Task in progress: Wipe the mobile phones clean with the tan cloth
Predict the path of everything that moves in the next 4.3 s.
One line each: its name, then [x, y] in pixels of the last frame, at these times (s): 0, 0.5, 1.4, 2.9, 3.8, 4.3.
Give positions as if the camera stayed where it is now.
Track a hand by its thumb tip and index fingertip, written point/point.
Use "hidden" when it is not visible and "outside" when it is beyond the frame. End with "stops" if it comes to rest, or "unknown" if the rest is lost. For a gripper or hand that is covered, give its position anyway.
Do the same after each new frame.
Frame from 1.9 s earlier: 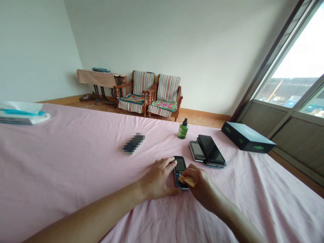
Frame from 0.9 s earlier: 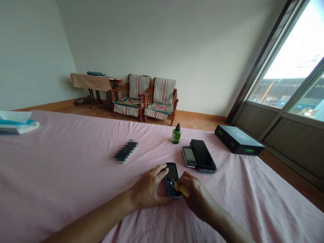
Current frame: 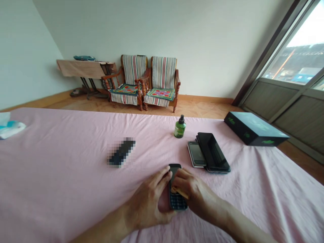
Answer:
tan cleaning cloth: [180, 192] [180, 198] [189, 191] [193, 196] [192, 198] [189, 198]
right hand: [175, 188]/[177, 198] [176, 193]/[177, 202] [188, 190]/[182, 192] [190, 190]/[185, 195] [188, 191]/[182, 200] [188, 191]/[181, 198]

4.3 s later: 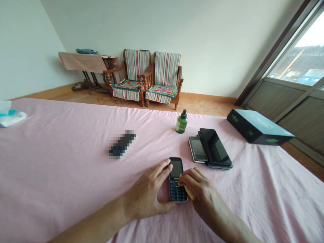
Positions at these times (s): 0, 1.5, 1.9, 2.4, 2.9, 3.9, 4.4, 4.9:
tan cleaning cloth: [188, 192] [184, 188] [182, 196] [194, 193] [183, 198] [188, 197] [194, 190] [176, 195]
dark keypad mobile phone: [177, 179] [176, 179] [175, 178] [176, 177] [176, 176] [176, 177] [176, 177] [175, 171]
right hand: [188, 184]/[180, 191] [184, 184]/[174, 187] [182, 188]/[172, 196] [190, 187]/[183, 192] [180, 191]/[172, 196] [186, 190]/[176, 195] [189, 184]/[183, 190] [175, 189]/[165, 192]

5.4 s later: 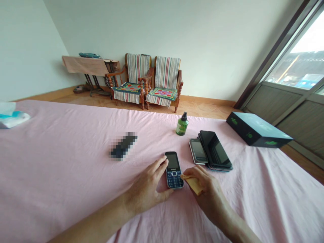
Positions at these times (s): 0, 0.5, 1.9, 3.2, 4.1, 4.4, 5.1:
tan cleaning cloth: [193, 184] [186, 187] [180, 190] [191, 187] [182, 190] [190, 184] [182, 191]
left hand: [170, 189]/[171, 162] [169, 190]/[171, 162] [169, 190]/[172, 162] [170, 191]/[171, 162] [168, 191]/[171, 162] [170, 192]/[171, 162] [170, 180]/[169, 184]
right hand: [192, 181]/[183, 180] [184, 181]/[176, 185] [179, 185]/[170, 190] [190, 184]/[181, 186] [181, 186]/[171, 189] [182, 183]/[181, 186] [178, 175]/[178, 181]

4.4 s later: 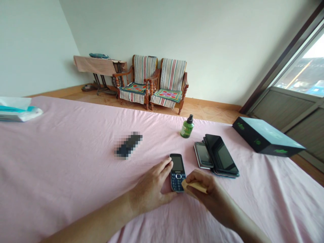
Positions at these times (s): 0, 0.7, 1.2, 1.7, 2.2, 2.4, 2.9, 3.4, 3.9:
tan cleaning cloth: [195, 188] [188, 194] [183, 189] [193, 191] [186, 195] [186, 194] [184, 198] [182, 191] [179, 187]
left hand: [173, 194]/[175, 164] [175, 182]/[173, 187] [176, 183]/[172, 188] [176, 177]/[169, 184] [180, 184]/[172, 189] [181, 187]/[172, 190] [179, 185]/[175, 189] [180, 188]/[176, 185] [177, 178]/[180, 185]
right hand: [187, 186]/[186, 189] [184, 178]/[183, 184] [176, 192]/[178, 176] [194, 170]/[192, 178] [192, 174]/[187, 171] [188, 184]/[188, 165] [182, 185]/[180, 174] [188, 180]/[188, 161] [182, 185]/[180, 165]

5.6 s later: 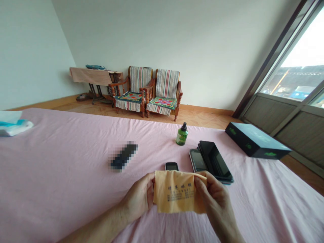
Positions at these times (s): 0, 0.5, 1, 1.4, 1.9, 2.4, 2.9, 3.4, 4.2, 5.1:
tan cleaning cloth: [178, 192] [174, 190] [174, 192] [179, 192] [177, 192] [183, 204] [183, 202] [178, 205] stops
dark keypad mobile phone: [172, 167] [172, 167] [172, 167] [172, 167] [172, 167] [172, 167] [173, 181] stops
right hand: [196, 178]/[193, 185] [183, 185]/[184, 184] [175, 191]/[174, 195] [182, 188]/[177, 186] [186, 187]/[182, 175] [175, 195]/[175, 202] [190, 206]/[180, 206] [185, 206]/[172, 207] [188, 205]/[177, 205] [184, 204]/[174, 207]

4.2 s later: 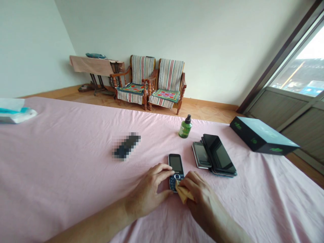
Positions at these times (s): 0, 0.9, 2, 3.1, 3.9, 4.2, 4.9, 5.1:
tan cleaning cloth: [183, 192] [181, 193] [192, 193] [179, 197] [189, 191] [191, 198] [179, 197] [184, 197]
left hand: [170, 191]/[178, 174] [169, 190]/[178, 174] [171, 192]/[178, 174] [170, 190]/[178, 174] [172, 182]/[175, 181] [167, 194]/[176, 179] [168, 189]/[177, 179] [167, 190]/[176, 180]
right hand: [189, 194]/[179, 194] [186, 193]/[176, 196] [197, 196]/[187, 194] [186, 198]/[174, 197] [193, 190]/[182, 184] [195, 201]/[186, 197] [183, 196]/[171, 193] [189, 198]/[180, 197]

